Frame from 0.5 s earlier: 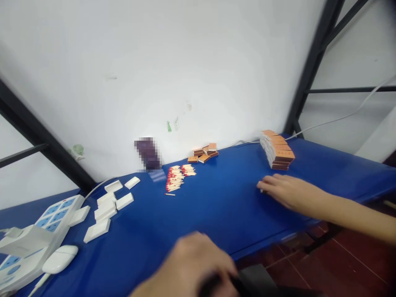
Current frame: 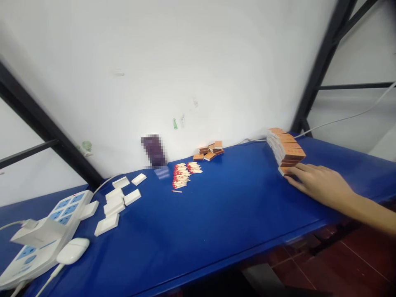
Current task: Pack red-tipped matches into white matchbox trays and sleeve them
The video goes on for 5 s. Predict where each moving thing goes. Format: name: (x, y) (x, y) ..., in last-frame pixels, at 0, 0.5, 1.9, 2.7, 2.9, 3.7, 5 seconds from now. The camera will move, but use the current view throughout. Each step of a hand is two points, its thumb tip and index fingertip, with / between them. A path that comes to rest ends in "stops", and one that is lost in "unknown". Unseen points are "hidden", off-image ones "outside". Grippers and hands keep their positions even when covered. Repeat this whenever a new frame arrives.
white matchbox tray: (132, 197) (132, 197) (207, 204) (208, 218) (205, 219) (202, 223) (201, 233)
bunch of red-tipped matches: (195, 167) (195, 167) (193, 168) (194, 170) (199, 174) (186, 204) (184, 198)
right hand: (287, 176)/(287, 175) (234, 179)/(232, 181) (197, 176)/(188, 162) (196, 174)/(192, 169) (201, 178)/(195, 174) (195, 207)/(185, 200) (193, 202)/(182, 197)

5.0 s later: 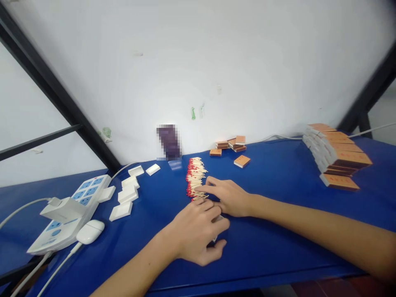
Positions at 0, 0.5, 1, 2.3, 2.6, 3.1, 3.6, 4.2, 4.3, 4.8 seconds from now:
white matchbox tray: (215, 237) (214, 222) stops
left hand: (225, 245)/(226, 230) (205, 227)/(221, 209) (196, 199)/(179, 202) (196, 202)/(181, 200) (198, 207)/(182, 201) (196, 205)/(181, 201) (193, 198)/(180, 200) (196, 193)/(200, 194) (196, 194)/(199, 195) (191, 183)/(182, 195)
right hand: (208, 201)/(196, 194) (210, 198)/(200, 189) (212, 193)/(211, 194) (209, 202)/(205, 204) (212, 202)/(209, 205) (212, 203)/(210, 205) (212, 204)/(212, 206) (209, 200)/(211, 203) (210, 200)/(210, 203) (210, 204)/(207, 205)

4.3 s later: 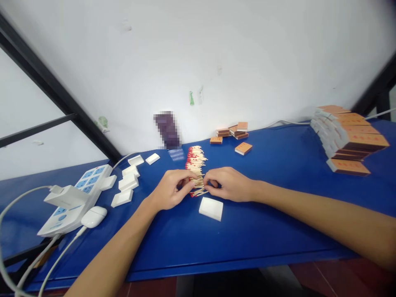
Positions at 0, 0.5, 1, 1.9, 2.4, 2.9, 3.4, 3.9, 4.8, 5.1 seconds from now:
bunch of red-tipped matches: (198, 189) (197, 190) (196, 191) (200, 193) stops
left hand: (194, 181)/(197, 183) (189, 171)/(181, 183) (185, 188)/(185, 191) (189, 193)/(187, 196) (189, 197)/(189, 198) (190, 198)/(191, 199) (188, 195)/(191, 194) (187, 193)/(189, 194) (188, 194)/(193, 193) (188, 195)/(191, 196)
right hand: (208, 187)/(209, 190) (209, 191)/(206, 192) (209, 193)/(209, 195) (215, 196)/(216, 197) (212, 196)/(213, 197) (212, 197)/(213, 199) (210, 195)/(209, 196) (210, 194)/(210, 196) (210, 194)/(213, 196) (210, 194)/(214, 196)

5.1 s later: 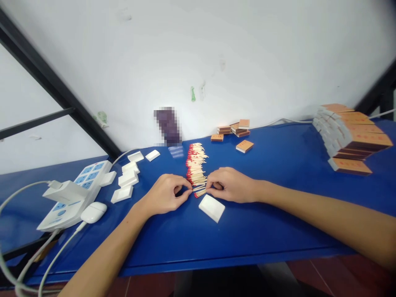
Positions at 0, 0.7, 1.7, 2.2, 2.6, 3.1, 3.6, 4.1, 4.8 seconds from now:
left hand: (188, 192)/(191, 193) (189, 193)/(193, 194) (185, 190)/(189, 188) (187, 192)/(191, 193) (188, 192)/(193, 192) (186, 191)/(200, 188) (184, 191)/(202, 189) (186, 192)/(202, 188) (185, 194)/(201, 185)
right hand: (211, 191)/(214, 194) (207, 192)/(203, 191) (209, 188)/(206, 192) (209, 188)/(204, 191) (209, 187)/(200, 187) (209, 188)/(198, 187) (209, 187)/(200, 187) (211, 186)/(203, 187) (210, 188)/(206, 192)

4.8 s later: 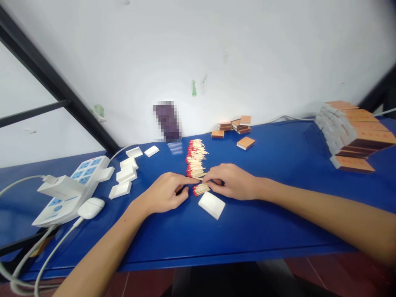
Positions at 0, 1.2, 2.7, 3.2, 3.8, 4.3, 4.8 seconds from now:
white matchbox tray: (212, 205) (212, 205) (208, 206) (209, 206) (211, 194) (211, 194) (207, 207)
left hand: (184, 190)/(201, 181) (192, 193)/(197, 188) (195, 191)/(198, 190) (194, 189)/(197, 189) (195, 189)/(197, 190) (199, 192)/(207, 176) (211, 215)/(202, 204)
right hand: (210, 184)/(206, 188) (206, 192)/(204, 189) (215, 209)/(210, 198) (206, 190)/(206, 185) (212, 187)/(209, 189) (213, 186)/(214, 189) (208, 187)/(209, 187)

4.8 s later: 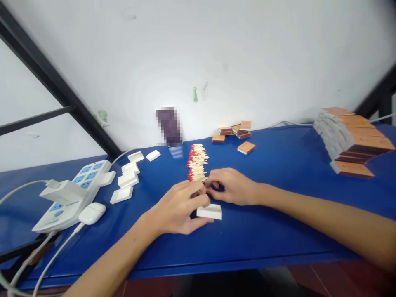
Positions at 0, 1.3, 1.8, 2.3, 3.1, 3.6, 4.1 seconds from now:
left hand: (214, 220)/(204, 209) (198, 205)/(204, 192) (206, 221)/(201, 200) (198, 192)/(197, 190) (198, 193)/(196, 191) (198, 192)/(196, 191) (196, 190)/(194, 190)

